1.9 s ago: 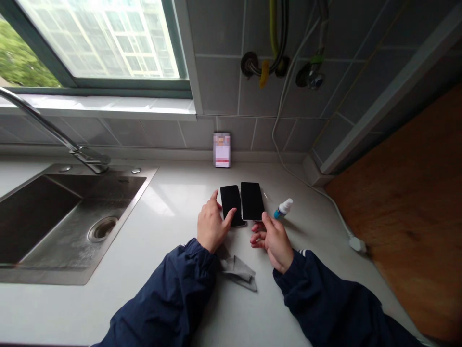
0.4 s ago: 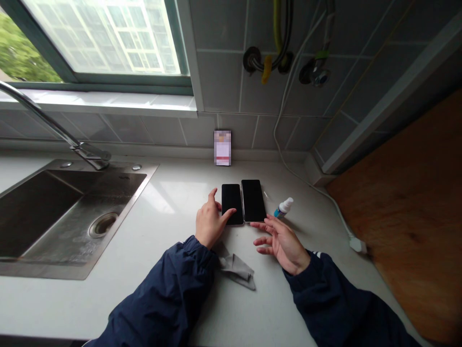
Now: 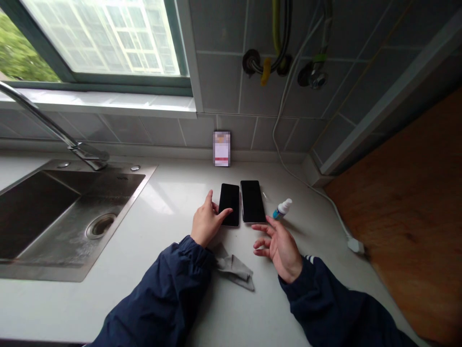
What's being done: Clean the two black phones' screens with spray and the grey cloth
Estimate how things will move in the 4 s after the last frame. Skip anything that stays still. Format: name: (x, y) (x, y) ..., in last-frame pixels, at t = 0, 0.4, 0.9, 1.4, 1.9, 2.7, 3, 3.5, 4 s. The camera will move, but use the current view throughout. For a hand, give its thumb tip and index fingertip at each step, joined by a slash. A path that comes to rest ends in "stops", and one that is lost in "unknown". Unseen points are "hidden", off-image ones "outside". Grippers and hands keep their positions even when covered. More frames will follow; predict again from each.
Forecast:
black phone: (230, 204) (229, 206) (222, 196) (222, 200) (222, 203) (223, 204) (225, 204) (226, 205) (228, 207)
small white and blue spray bottle: (282, 209) (282, 209) (282, 209) (282, 209) (282, 209) (275, 209) (271, 223) (265, 230) (264, 232)
left hand: (230, 207)/(212, 191) (230, 207)/(221, 202) (220, 195)/(216, 197) (206, 189)/(229, 187) (199, 192)/(226, 189) (205, 193)/(228, 190) (207, 194)/(229, 191) (210, 194)/(231, 192) (213, 195)/(232, 192)
right hand: (266, 219)/(262, 220) (269, 218)/(266, 219) (266, 220)/(262, 231) (261, 222)/(256, 233) (285, 214)/(283, 231) (271, 209)/(276, 196) (265, 218)/(271, 197) (257, 225)/(260, 204) (256, 227)/(259, 205)

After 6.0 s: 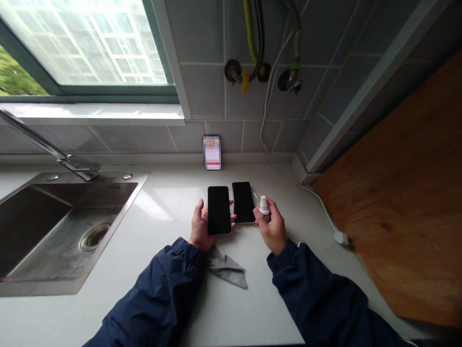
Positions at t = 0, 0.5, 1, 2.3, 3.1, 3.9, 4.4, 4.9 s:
grey cloth: (227, 269) (227, 269) (227, 269) (227, 269) (215, 263) (236, 254) (242, 229) (216, 212)
left hand: (204, 199)/(223, 195) (203, 199)/(222, 195) (202, 199)/(222, 194) (201, 199)/(226, 197) (204, 198)/(227, 196) (204, 199)/(226, 195) (204, 198)/(226, 197) (200, 198)/(213, 208)

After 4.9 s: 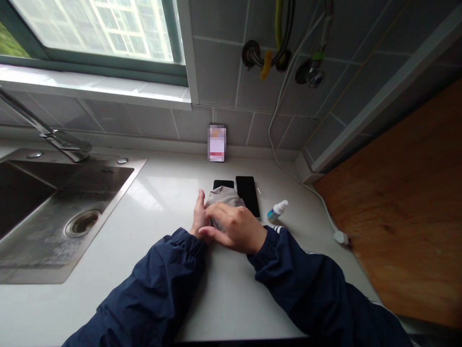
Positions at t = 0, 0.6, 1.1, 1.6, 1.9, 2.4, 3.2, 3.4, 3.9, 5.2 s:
black phone: (223, 200) (227, 201) (229, 203) (229, 206) (231, 212) (234, 214) (234, 214) (233, 213) (229, 205) (215, 198)
grey cloth: (224, 204) (229, 206) (232, 205) (233, 204) (236, 201) (239, 200) (240, 200) (238, 200) (230, 202) (216, 218)
left hand: (204, 188)/(218, 200) (208, 191)/(232, 194) (211, 190)/(236, 193) (211, 190)/(238, 192) (218, 192)/(238, 189) (226, 196)/(240, 190) (223, 199)/(245, 195) (218, 196)/(240, 192) (205, 190)/(233, 187) (187, 188)/(221, 186)
right hand: (203, 225)/(208, 219) (213, 249)/(214, 212) (218, 237)/(217, 207) (220, 235)/(222, 201) (228, 223)/(235, 193) (233, 216)/(245, 189) (235, 213)/(246, 187) (232, 216)/(243, 189) (220, 231)/(226, 198) (207, 260)/(204, 224)

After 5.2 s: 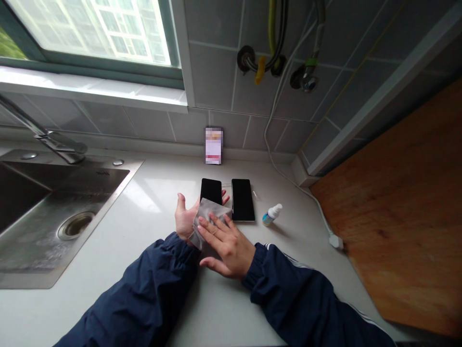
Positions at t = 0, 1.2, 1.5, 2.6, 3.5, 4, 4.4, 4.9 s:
black phone: (209, 201) (231, 219) (230, 220) (213, 204) (221, 206) (224, 209) (226, 216) (217, 205)
grey cloth: (209, 223) (237, 205) (235, 205) (220, 214) (221, 214) (223, 211) (230, 205) (218, 219)
left hand: (181, 192)/(216, 189) (231, 220)/(242, 204) (230, 217)/(242, 202) (195, 191)/(219, 188) (205, 193)/(225, 190) (208, 196)/(224, 195) (215, 201)/(226, 197) (198, 193)/(220, 191)
right hand: (199, 265)/(198, 228) (231, 222)/(246, 194) (230, 220)/(244, 193) (215, 244)/(210, 225) (219, 231)/(214, 212) (223, 225)/(221, 204) (226, 221)/(235, 195) (212, 245)/(208, 222)

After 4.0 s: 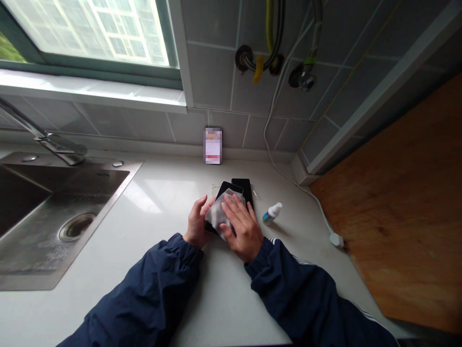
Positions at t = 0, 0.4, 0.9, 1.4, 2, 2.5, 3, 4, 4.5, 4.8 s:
grey cloth: (223, 210) (230, 205) (219, 218) (218, 219) (219, 217) (225, 212) (224, 214) (220, 219) (220, 214) (225, 206)
left hand: (208, 195)/(224, 194) (215, 201)/(226, 197) (198, 193)/(220, 190) (201, 193)/(223, 190) (202, 193)/(224, 192) (209, 194)/(228, 192) (215, 202)/(231, 198) (196, 192)/(225, 190) (197, 191)/(223, 190) (204, 193)/(225, 191)
right hand: (223, 224)/(221, 203) (226, 220)/(235, 194) (212, 244)/(209, 222) (213, 250)/(207, 239) (212, 245)/(206, 227) (217, 234)/(211, 213) unknown

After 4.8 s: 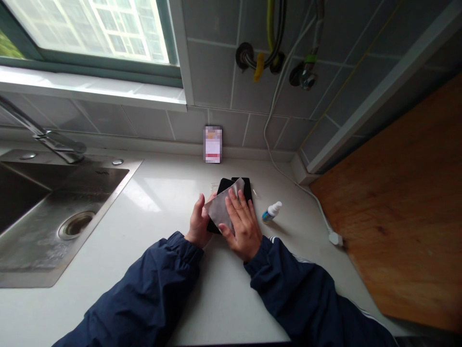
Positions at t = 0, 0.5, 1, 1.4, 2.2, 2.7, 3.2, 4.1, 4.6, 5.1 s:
black phone: (222, 206) (227, 212) (226, 210) (224, 207) (215, 201) (217, 202) (223, 206) (227, 215) (222, 208) (214, 201)
grey cloth: (224, 204) (232, 203) (228, 207) (221, 212) (214, 221) (216, 220) (219, 213) (232, 205) (231, 205) (219, 213)
left hand: (204, 191)/(225, 190) (216, 205)/(231, 200) (212, 201)/(227, 199) (202, 194)/(226, 197) (185, 188)/(216, 184) (187, 191)/(214, 187) (197, 194)/(221, 189) (215, 203)/(234, 195) (201, 192)/(226, 189) (186, 189)/(214, 183)
right hand: (221, 224)/(226, 196) (223, 223)/(234, 194) (214, 233)/(218, 201) (210, 242)/(209, 213) (207, 256)/(202, 229) (209, 246)/(203, 223) (212, 238)/(211, 210) (230, 217)/(243, 191) (230, 217)/(241, 191) (219, 234)/(214, 212)

